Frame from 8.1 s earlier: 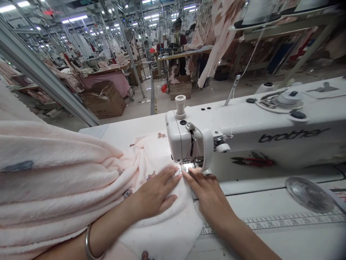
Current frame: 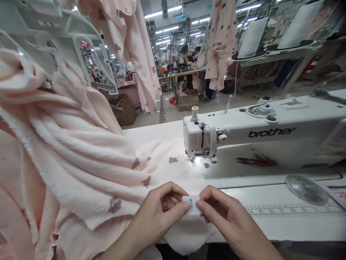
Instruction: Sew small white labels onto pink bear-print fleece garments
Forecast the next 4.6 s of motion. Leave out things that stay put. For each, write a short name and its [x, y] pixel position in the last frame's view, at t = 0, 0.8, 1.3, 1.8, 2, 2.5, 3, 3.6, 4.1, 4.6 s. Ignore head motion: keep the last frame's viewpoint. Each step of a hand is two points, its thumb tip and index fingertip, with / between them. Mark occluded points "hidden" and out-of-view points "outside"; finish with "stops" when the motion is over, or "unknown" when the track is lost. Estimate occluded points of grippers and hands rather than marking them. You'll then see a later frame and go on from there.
pink bear-print fleece garment: [103, 177] [123, 172] [131, 171] [133, 171] [133, 171] [131, 172] [131, 170] stops
small white label: [192, 205] [187, 163] [199, 174] [200, 173] [200, 173] [200, 173] [200, 173] [198, 174] [194, 168] [192, 165]
left hand: [192, 203]/[189, 204] [186, 169]/[186, 171] [198, 170]/[196, 173] [196, 171]/[194, 174] [196, 171]/[194, 174] [195, 172]/[195, 174] [192, 195]/[199, 180] [190, 192]/[198, 179] [186, 184]/[196, 171] [187, 180]/[196, 170]
right hand: [196, 198]/[202, 212] [208, 203]/[201, 195] [206, 189]/[206, 179] stops

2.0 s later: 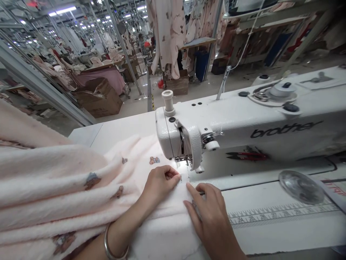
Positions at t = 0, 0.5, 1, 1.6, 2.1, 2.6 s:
small white label: [184, 178] [183, 178] [183, 179] [182, 179] [177, 172] [175, 168]
left hand: [179, 176]/[178, 178] [179, 176]/[178, 178] [174, 207]/[182, 187] [171, 204]/[182, 185] [167, 193]/[179, 176] [168, 189]/[178, 175]

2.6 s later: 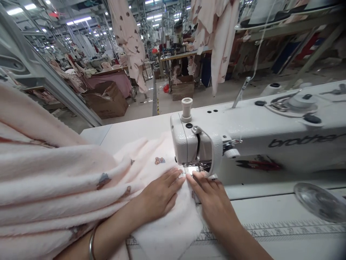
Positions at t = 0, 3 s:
left hand: [177, 194]/[188, 180] outside
right hand: [209, 191]/[188, 177] outside

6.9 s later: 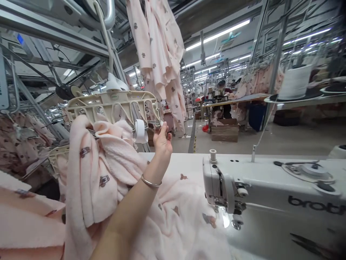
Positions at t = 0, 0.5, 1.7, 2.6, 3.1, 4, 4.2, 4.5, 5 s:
pink bear-print fleece garment: [122, 191] [122, 191] [144, 191] [151, 199] [150, 200] [148, 201] [147, 201] [147, 201] [147, 197]
small white label: [164, 125] [211, 255] [211, 219] [222, 239] [222, 239] [221, 238] [221, 237] [221, 237] [217, 233]
left hand: [166, 123]/[164, 123] outside [205, 210]/[203, 211] [215, 222]/[212, 226] [215, 223]/[212, 227] [211, 245]/[220, 230] [211, 253]/[222, 234] [209, 252]/[223, 235] [207, 244]/[219, 230]

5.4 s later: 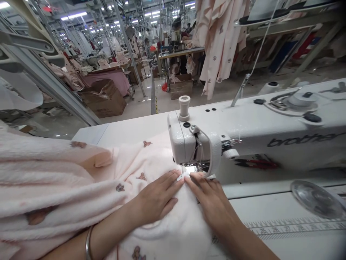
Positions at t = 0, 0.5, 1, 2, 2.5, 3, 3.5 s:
pink bear-print fleece garment: [97, 191] [96, 193] [96, 192] [75, 192] [59, 221] [23, 172] [9, 125]
small white label: [182, 177] [182, 173] [181, 172] [174, 180] [170, 184] [165, 183] [143, 220]
left hand: [176, 199]/[186, 181] [176, 196]/[185, 179] [176, 193]/[184, 179] [162, 187]/[163, 166] unknown
right hand: [203, 191]/[186, 178] [210, 191]/[186, 176] [210, 192]/[188, 176] [178, 216]/[174, 194] [280, 199]/[292, 176] [178, 220]/[168, 199] [160, 230]/[151, 244]

